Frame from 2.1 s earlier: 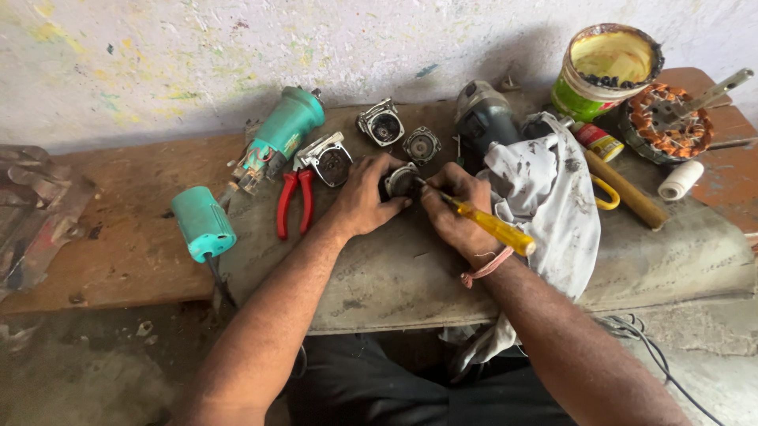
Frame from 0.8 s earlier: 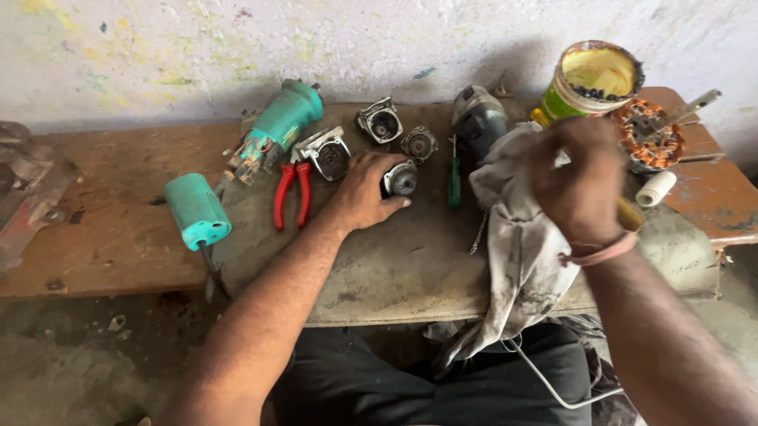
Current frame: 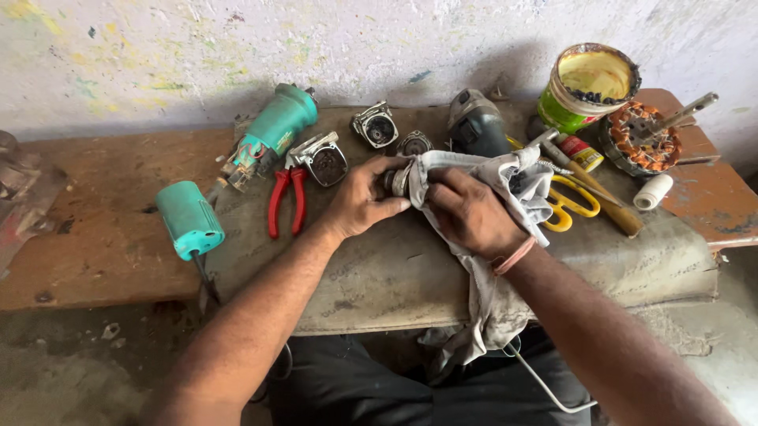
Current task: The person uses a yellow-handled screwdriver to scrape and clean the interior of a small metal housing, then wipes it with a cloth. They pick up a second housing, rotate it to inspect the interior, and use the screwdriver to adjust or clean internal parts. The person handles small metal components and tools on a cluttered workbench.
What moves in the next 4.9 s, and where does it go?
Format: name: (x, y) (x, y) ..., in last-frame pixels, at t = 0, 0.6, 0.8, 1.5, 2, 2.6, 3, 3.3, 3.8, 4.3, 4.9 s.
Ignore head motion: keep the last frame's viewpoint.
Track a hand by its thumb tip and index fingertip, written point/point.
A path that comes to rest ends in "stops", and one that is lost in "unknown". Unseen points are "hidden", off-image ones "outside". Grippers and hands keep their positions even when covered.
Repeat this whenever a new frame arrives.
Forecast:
stained white cloth: (488, 243) (472, 253) (475, 257) (476, 261) (482, 232) (484, 250) (480, 253) (490, 220) (538, 190) stops
metal spindle plate with gear: (402, 181) (397, 181) (396, 178) (398, 182) (394, 173) (396, 175) (394, 178) (398, 177) (406, 184) (428, 179) (434, 180)
left hand: (411, 206)/(411, 161) (410, 202)/(400, 165) (407, 198)/(402, 162) (408, 202)/(404, 169) (384, 178)/(392, 152) (390, 184)/(402, 163) (398, 195)/(402, 168) (410, 201)/(398, 160) (413, 205)/(407, 160) (400, 184)/(393, 145) (347, 135)/(337, 120)
right hand: (433, 207)/(419, 189) (423, 173)/(432, 178) (428, 209)/(421, 196) (422, 199)/(421, 193) (515, 172)/(528, 145) (416, 205)/(406, 184) (412, 184)/(419, 177) (529, 126)/(533, 124) (418, 218)/(424, 160) (422, 205)/(435, 159) (427, 207)/(445, 164)

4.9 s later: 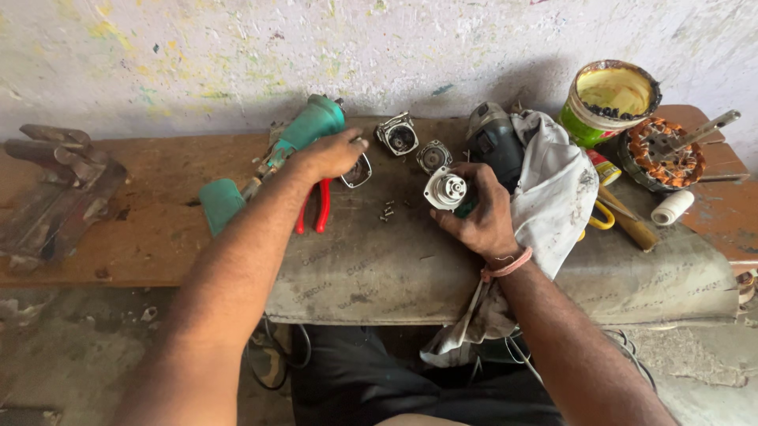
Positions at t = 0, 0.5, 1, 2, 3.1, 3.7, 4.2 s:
metal spindle plate with gear: (445, 188) (459, 174) (432, 164) (415, 169) stops
metal gear housing: (351, 164) (396, 161) (389, 163) (388, 163) (394, 165) stops
left hand: (368, 142)/(360, 129) (394, 149)/(389, 141) (392, 164)/(385, 137) (405, 185)/(392, 142) (405, 186)/(399, 143) stops
right hand: (437, 214)/(456, 173) (441, 200)/(461, 157) (415, 194)/(437, 150) (406, 201)/(419, 146) (406, 195)/(425, 153) stops

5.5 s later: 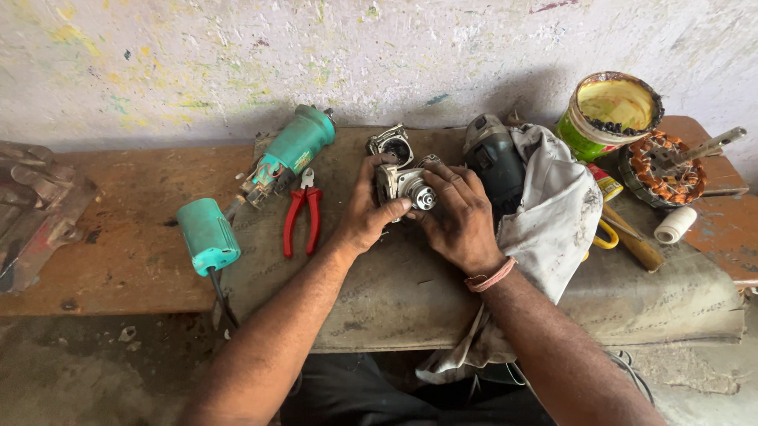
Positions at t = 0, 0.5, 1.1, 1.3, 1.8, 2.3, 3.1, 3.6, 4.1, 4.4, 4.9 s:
metal spindle plate with gear: (419, 193) (419, 193) (416, 189) (418, 193) (417, 192) (359, 154) (382, 170) (402, 190) (402, 194) stops
metal gear housing: (393, 183) (394, 184) (389, 185) (390, 185) (390, 188) (337, 159) (356, 167) (377, 180) (379, 184) stops
small metal screw: hidden hidden hidden hidden hidden hidden (381, 233) (435, 188) hidden hidden hidden
left hand: (406, 203)/(394, 160) (406, 204)/(394, 162) (404, 205)/(393, 164) (406, 206)/(394, 163) (406, 208)/(393, 163) (337, 165)/(325, 138) (368, 174)/(348, 138) (383, 191)/(377, 151) (380, 191)/(385, 156) (386, 194)/(391, 157) (388, 194)/(389, 158)
right hand: (412, 214)/(425, 172) (411, 213)/(425, 170) (426, 213)/(420, 189) (412, 216)/(432, 189) (421, 215)/(423, 195) (405, 232)/(400, 218) (391, 244)/(388, 232) (438, 193)/(447, 186) (400, 235)/(421, 165) (402, 229)/(413, 172) (412, 226)/(428, 165)

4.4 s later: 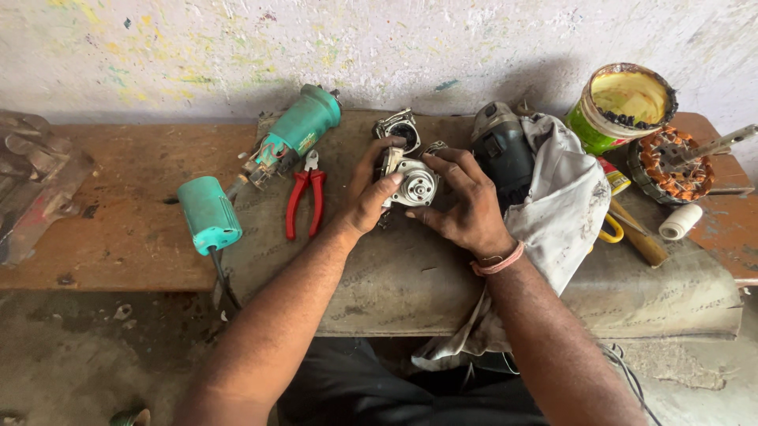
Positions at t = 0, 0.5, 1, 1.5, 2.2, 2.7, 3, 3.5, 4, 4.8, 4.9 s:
metal spindle plate with gear: (415, 185) (415, 184) (415, 181) (421, 186) (429, 184) stops
metal gear housing: (392, 172) (392, 170) (390, 167) (398, 169) (403, 171) stops
left hand: (397, 178)/(402, 141) (398, 179)/(400, 142) (400, 182)/(393, 137) (406, 187)/(396, 140) (415, 189)/(393, 139) stops
right hand: (411, 215)/(426, 156) (422, 212)/(442, 150) (449, 179)/(452, 175) (441, 176)/(442, 173) (444, 167)/(446, 172) stops

